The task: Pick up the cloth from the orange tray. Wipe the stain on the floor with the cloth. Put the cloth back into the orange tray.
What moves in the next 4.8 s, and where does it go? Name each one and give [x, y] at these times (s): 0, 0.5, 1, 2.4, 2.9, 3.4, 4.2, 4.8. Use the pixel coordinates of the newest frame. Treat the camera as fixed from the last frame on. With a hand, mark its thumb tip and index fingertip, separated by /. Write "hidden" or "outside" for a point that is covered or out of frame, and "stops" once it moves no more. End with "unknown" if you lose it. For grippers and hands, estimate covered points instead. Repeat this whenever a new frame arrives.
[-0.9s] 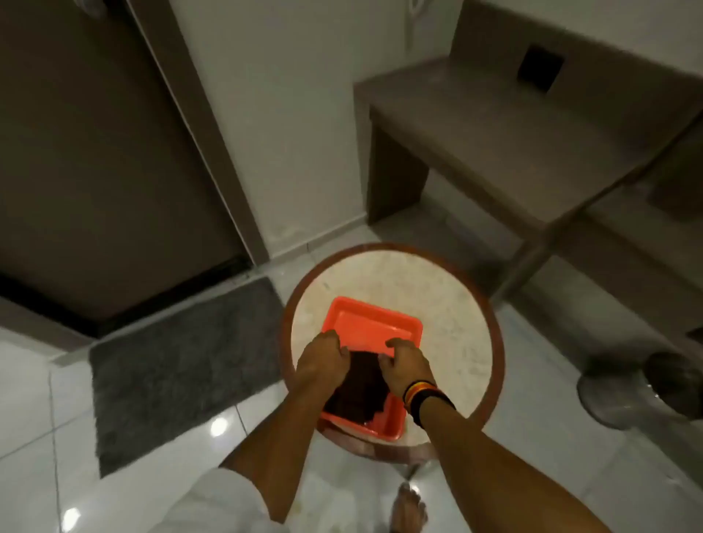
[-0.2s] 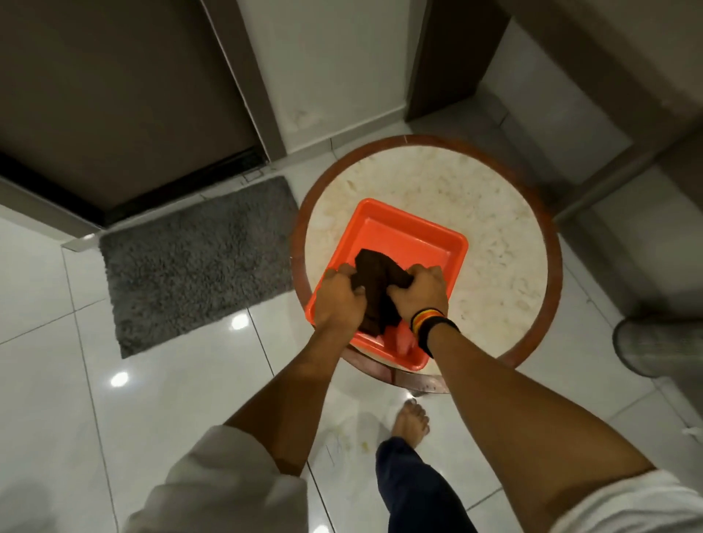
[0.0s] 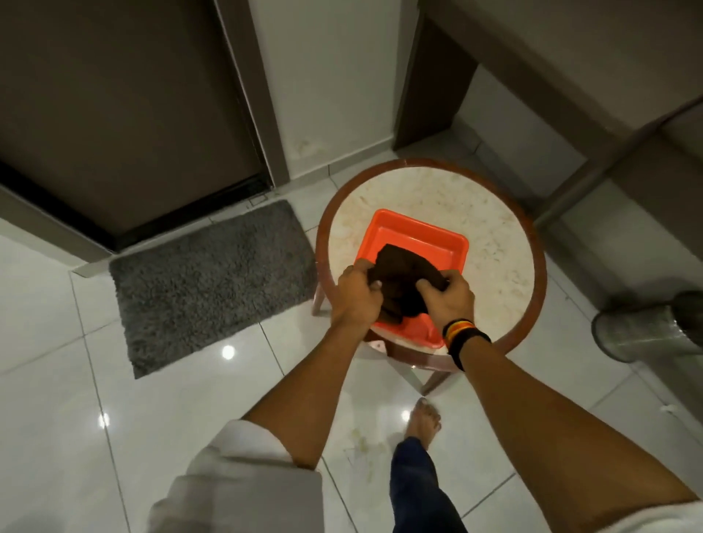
dark brown cloth: [403, 282] [347, 464] [362, 531] [354, 454] [330, 439] [327, 401] [365, 450] [320, 472]
left hand: [374, 285]/[374, 271] [319, 452]/[320, 431] [343, 532]/[340, 519] [312, 489]/[292, 430] [311, 487]/[292, 430] [311, 487]/[291, 429] [311, 488]/[292, 429] [302, 461]/[296, 457]
right hand: [420, 282]/[430, 282] [367, 456]/[388, 435] [378, 514]/[396, 500] [338, 474]/[345, 446] [318, 462]/[318, 433] [313, 419]/[318, 394] [357, 439]/[379, 439] [313, 479]/[317, 469]

